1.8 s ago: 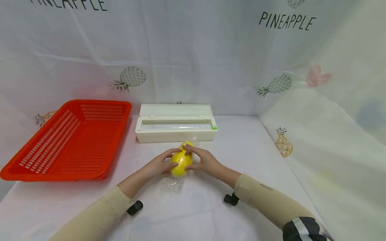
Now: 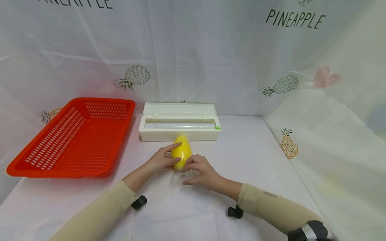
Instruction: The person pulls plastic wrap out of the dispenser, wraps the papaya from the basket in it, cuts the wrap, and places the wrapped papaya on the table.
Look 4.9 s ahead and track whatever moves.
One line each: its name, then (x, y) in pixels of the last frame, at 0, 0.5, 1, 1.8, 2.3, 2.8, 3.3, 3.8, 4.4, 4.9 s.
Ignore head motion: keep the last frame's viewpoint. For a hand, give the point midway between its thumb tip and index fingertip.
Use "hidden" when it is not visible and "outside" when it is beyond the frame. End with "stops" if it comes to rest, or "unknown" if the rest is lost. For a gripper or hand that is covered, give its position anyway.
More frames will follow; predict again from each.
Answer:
left hand: (181, 153) (181, 151) (182, 150) (183, 150) (182, 150) (182, 150) (182, 149) (181, 149) (182, 150) (179, 161)
right hand: (182, 181) (183, 185) (183, 185) (194, 185) (189, 185) (193, 185) (194, 186) (188, 179) stops

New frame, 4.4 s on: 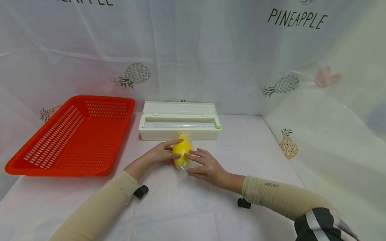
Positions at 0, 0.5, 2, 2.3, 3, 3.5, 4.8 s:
left hand: (182, 149) (179, 161) (183, 154) (182, 155) (184, 155) (183, 156) (185, 161)
right hand: (188, 176) (188, 176) (191, 156) (192, 152) (194, 152) (192, 151) (192, 156)

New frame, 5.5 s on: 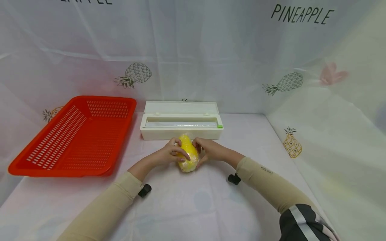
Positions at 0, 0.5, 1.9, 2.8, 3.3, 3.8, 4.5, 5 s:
left hand: (187, 162) (184, 157) (181, 148) (179, 149) (182, 149) (181, 151) (187, 149) (187, 147)
right hand: (195, 159) (192, 157) (185, 153) (190, 151) (186, 149) (187, 150) (191, 167) (182, 179)

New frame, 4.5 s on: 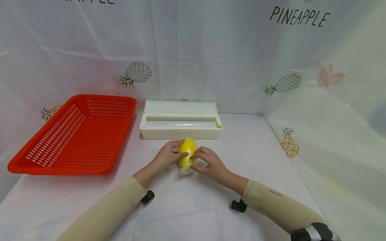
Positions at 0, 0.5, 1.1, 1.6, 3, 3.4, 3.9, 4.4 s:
right hand: (190, 166) (181, 177) (192, 180) (192, 182) (197, 177) (195, 174) (199, 176) (195, 181)

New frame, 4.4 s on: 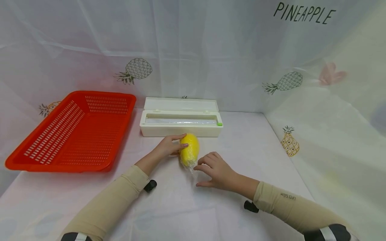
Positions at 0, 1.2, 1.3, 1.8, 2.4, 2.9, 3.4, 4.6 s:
left hand: (188, 141) (188, 140) (189, 141) (191, 146) (194, 151) (195, 154) (193, 155) (188, 145)
right hand: (196, 179) (194, 171) (194, 169) (196, 161) (198, 153) (197, 152) (198, 155) (193, 157)

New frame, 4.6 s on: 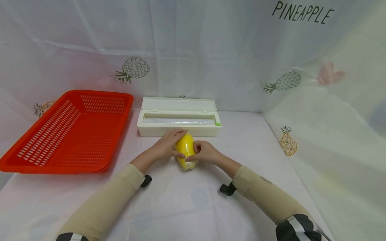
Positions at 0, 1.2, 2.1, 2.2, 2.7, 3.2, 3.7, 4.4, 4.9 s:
yellow papaya in plastic wrap: (186, 151) (184, 147) (182, 152) (182, 153) (183, 157) (183, 157) (181, 146) (179, 144) (178, 144)
left hand: (186, 145) (170, 143) (171, 151) (171, 153) (173, 159) (174, 156) (170, 145) (169, 140) (169, 140)
right hand: (191, 158) (194, 145) (193, 153) (193, 155) (194, 152) (195, 153) (194, 143) (190, 143) (189, 145)

